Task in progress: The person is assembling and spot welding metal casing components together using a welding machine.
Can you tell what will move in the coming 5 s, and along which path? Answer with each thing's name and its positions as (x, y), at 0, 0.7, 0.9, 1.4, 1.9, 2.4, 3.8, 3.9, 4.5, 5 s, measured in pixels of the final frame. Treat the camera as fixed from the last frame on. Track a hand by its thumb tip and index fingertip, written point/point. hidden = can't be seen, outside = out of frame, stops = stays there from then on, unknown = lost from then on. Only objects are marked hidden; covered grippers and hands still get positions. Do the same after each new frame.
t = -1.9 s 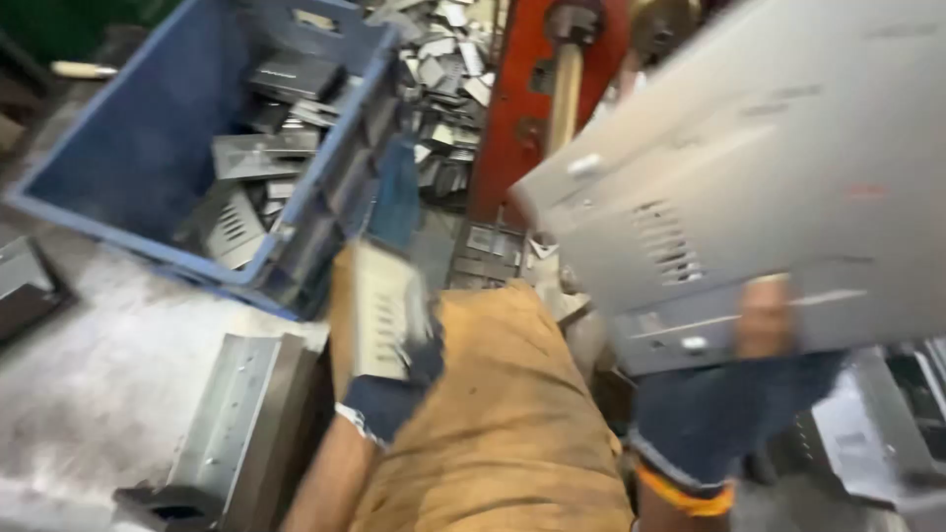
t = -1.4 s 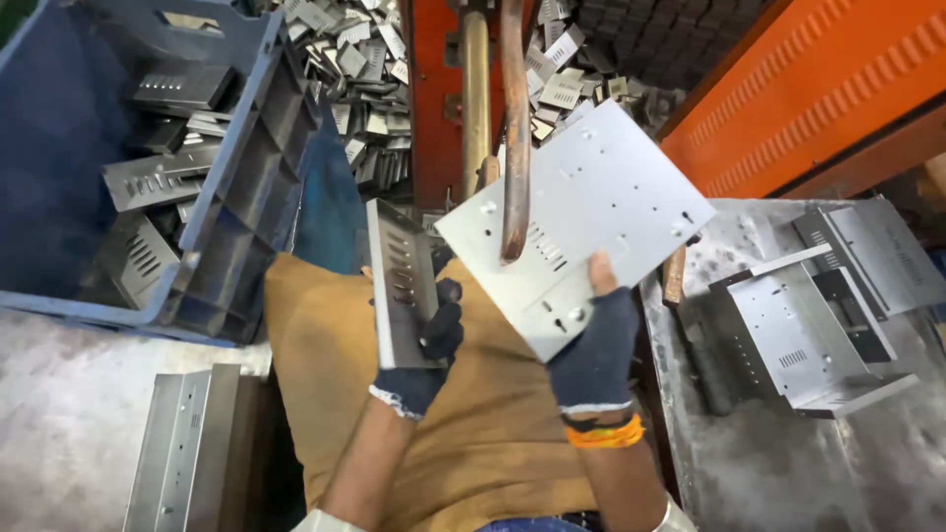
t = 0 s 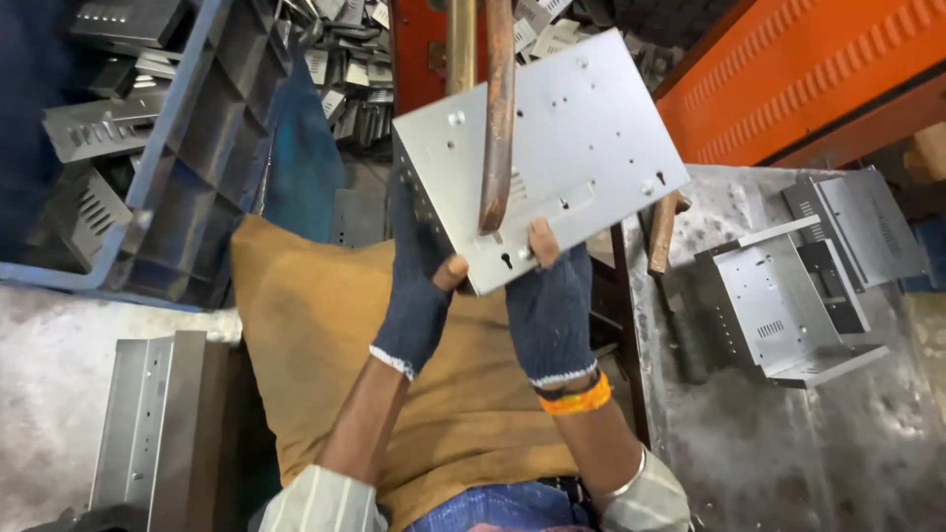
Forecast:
perforated metal casing body: (540, 155) (532, 130) (535, 130) (535, 128) (544, 129) (545, 131) (569, 148) (569, 150) (535, 135) (526, 133)
louvered metal side panel: (423, 204) (423, 175) (425, 173) (425, 168) (426, 175) (427, 198) (530, 274) (528, 276) (543, 263) (528, 261)
left hand: (472, 261)/(405, 173) (466, 223)/(408, 141) (470, 221)/(408, 137) (469, 223)/(406, 139) (474, 226)/(409, 145) (415, 201)/(394, 151) (449, 237)/(468, 204) (449, 241)/(470, 210) (478, 267)/(453, 215) (449, 271)/(430, 206)
right hand: (547, 228)/(533, 203) (537, 189)/(535, 160) (539, 189)/(535, 160) (540, 190)/(537, 162) (542, 193)/(542, 164) (546, 200)/(559, 158) (595, 200)/(603, 163) (594, 202)/(602, 165) (588, 170)/(578, 123) (579, 166)/(564, 131)

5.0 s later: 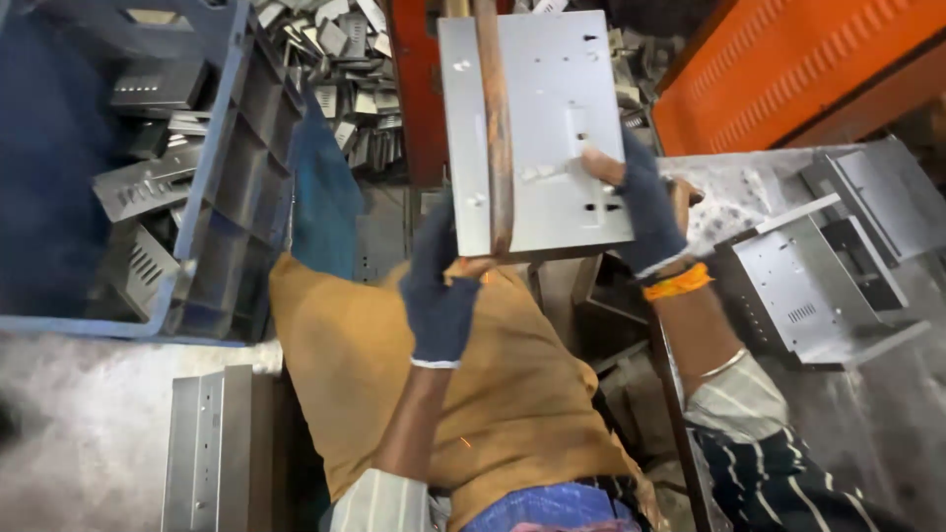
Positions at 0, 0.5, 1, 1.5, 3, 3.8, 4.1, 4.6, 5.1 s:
perforated metal casing body: (535, 136) (496, 152) (470, 147) (534, 281) (597, 263) (410, 209) (407, 200) (435, 192) (468, 183)
louvered metal side panel: (550, 256) (499, 272) (464, 265) (521, 311) (502, 292) (524, 240) (523, 236) (538, 240) (554, 242)
left hand: (476, 274)/(451, 215) (434, 277)/(412, 226) (394, 268)/(388, 242) (452, 234)/(412, 210) (396, 274)/(427, 233) (471, 199)/(437, 208) (471, 195)/(438, 206) (487, 194)/(462, 200) (503, 197)/(469, 195)
right hand: (588, 161)/(570, 130) (546, 170)/(530, 134) (525, 170)/(522, 129) (580, 221)/(598, 187) (556, 238)/(579, 261) (508, 265)/(533, 181) (500, 263)/(533, 182) (543, 243)/(547, 179) (590, 220)/(577, 180)

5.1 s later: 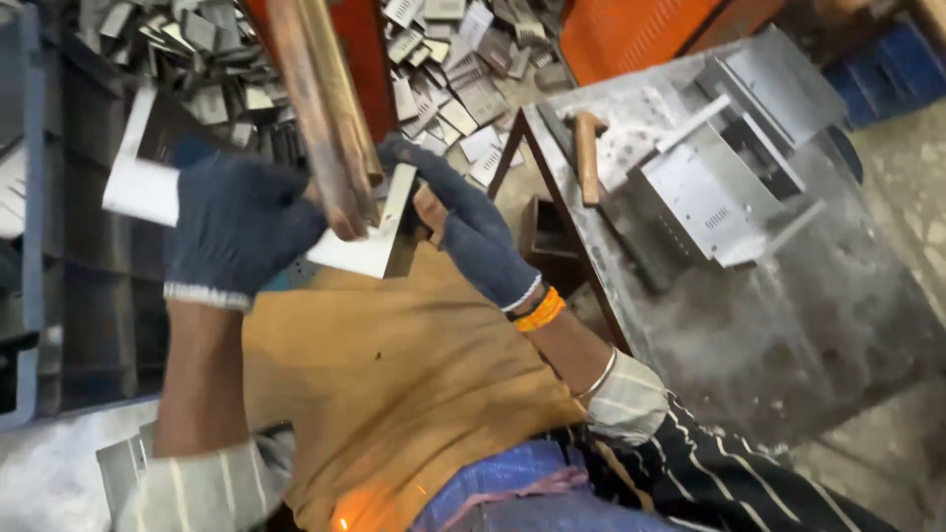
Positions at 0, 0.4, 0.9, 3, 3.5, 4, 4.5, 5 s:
perforated metal casing body: (259, 199) (547, 325) (797, 162) (690, 180) stops
louvered metal side panel: (402, 229) (633, 311) (681, 203) (654, 213) stops
perforated metal casing body: (126, 465) hidden hidden (103, 518) (73, 320) (144, 301) (100, 206) (427, 161)
louvered metal side panel: hidden hidden hidden hidden hidden (35, 266) outside (301, 325)
left hand: (334, 195)/(302, 201) (580, 330)/(564, 338) (623, 305)/(630, 264) outside outside (40, 302)/(38, 310) outside (282, 310)/(320, 299)
right hand: (425, 198)/(407, 155) (625, 238)/(606, 268) (670, 192)/(690, 179) outside (185, 370)/(205, 312) (215, 348)/(239, 292) (227, 321)/(239, 263) (464, 186)/(460, 153)

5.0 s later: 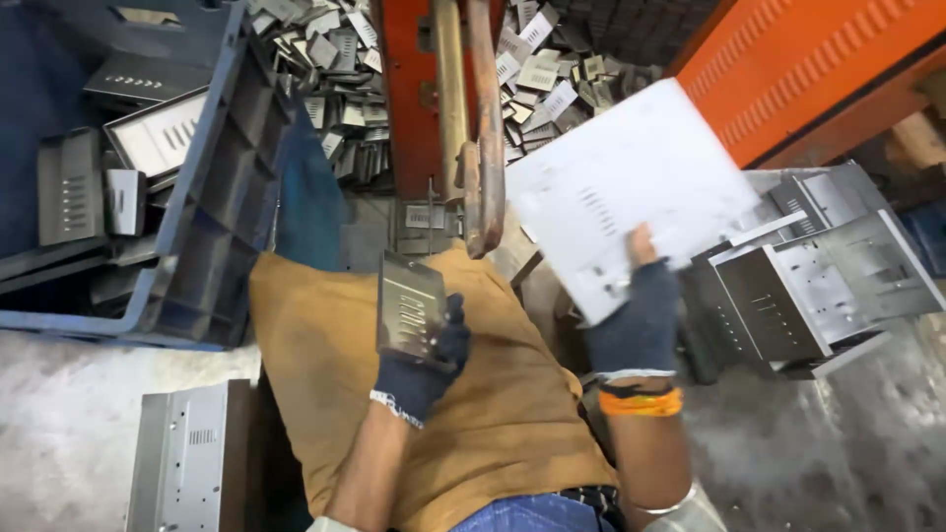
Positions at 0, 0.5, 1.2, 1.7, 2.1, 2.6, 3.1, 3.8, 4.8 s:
perforated metal casing body: (628, 199) (550, 229) (557, 238) (542, 180) (546, 160) (551, 155) (559, 170) (549, 204) (558, 179)
louvered metal side panel: (414, 310) (426, 320) (455, 293) (438, 236) (442, 199) (451, 193) (466, 247) (509, 300) (535, 295)
left hand: (399, 292)/(442, 292) (396, 293)/(452, 295) (423, 256)/(475, 246) (471, 262)/(423, 207) (479, 228)/(428, 178) (479, 223)/(430, 169) (394, 193)/(411, 162) (453, 259)/(468, 218) (466, 265)/(482, 237)
right hand: (650, 230)/(638, 203) (555, 280)/(557, 252) (558, 301)/(563, 263) (547, 246)/(547, 211) (543, 222)/(543, 191) (542, 221)/(547, 186) (562, 250)/(568, 206) (589, 229)/(577, 198) (582, 228)/(594, 185)

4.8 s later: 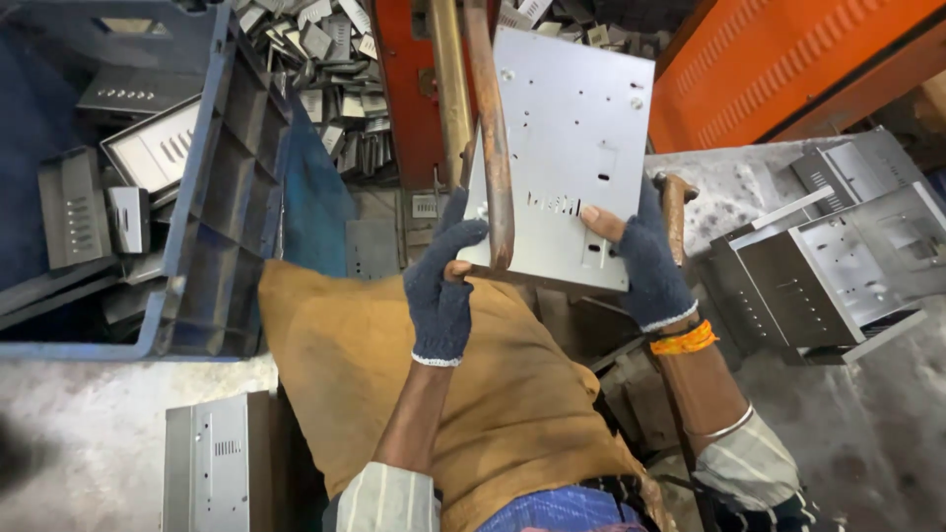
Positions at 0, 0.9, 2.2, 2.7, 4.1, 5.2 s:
perforated metal casing body: (559, 160) (517, 130) (442, 153) (489, 206) (561, 183) (375, 213)
louvered metal side panel: (540, 284) (560, 243) (447, 277) (442, 261) (459, 234) (501, 236)
left hand: (465, 257)/(481, 226) (512, 256)/(474, 212) (387, 278)/(371, 238) (448, 254)/(399, 235) (479, 249)/(449, 168) (437, 195)/(400, 220)
right hand: (587, 210)/(598, 163) (576, 145)/(557, 105) (508, 184)/(507, 151) (554, 214)/(566, 175) (514, 189)/(534, 200) (494, 265)/(503, 188)

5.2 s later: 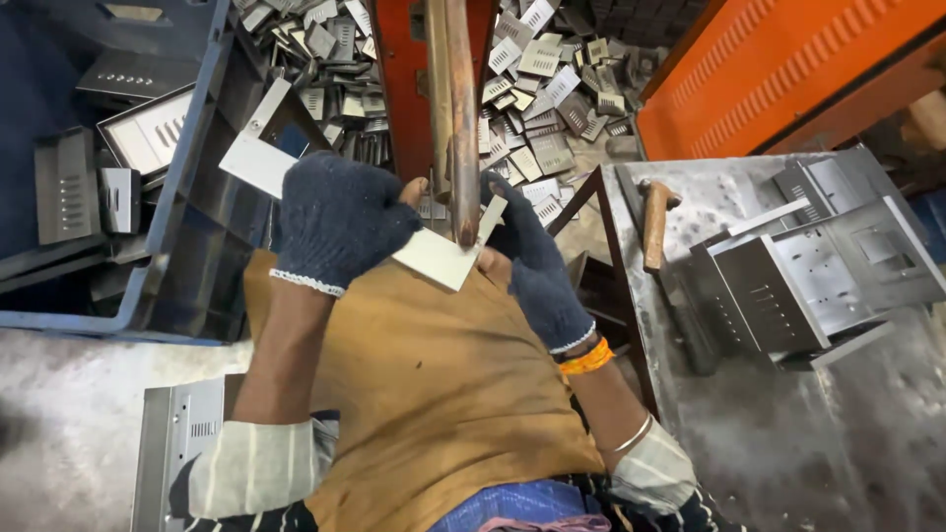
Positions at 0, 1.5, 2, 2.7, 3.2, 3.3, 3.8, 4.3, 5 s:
perforated metal casing body: (362, 199) (387, 217) (546, 323) (858, 268) (844, 265) (844, 265) (844, 265) hidden hidden
louvered metal side panel: (488, 229) (502, 243) (641, 319) (900, 194) hidden hidden hidden hidden hidden
perforated metal casing body: (180, 436) (180, 436) (180, 436) (180, 436) (180, 436) (180, 436) (140, 490) outside (225, 222)
left hand: (425, 185)/(388, 210) (443, 211)/(417, 223) (602, 304)/(571, 328) (738, 353)/(742, 344) (509, 304)/(541, 271) (428, 312)/(449, 275) (227, 467)/(193, 463) (102, 439)/(29, 402) (144, 177)/(84, 164)
right hand: (478, 256)/(491, 182) (515, 236)/(508, 191) (668, 285)/(626, 278) outside/(916, 334) (564, 301)/(565, 308) (469, 331)/(471, 335) (301, 426)/(295, 414) (181, 399)/(164, 361) (342, 290)/(375, 268)

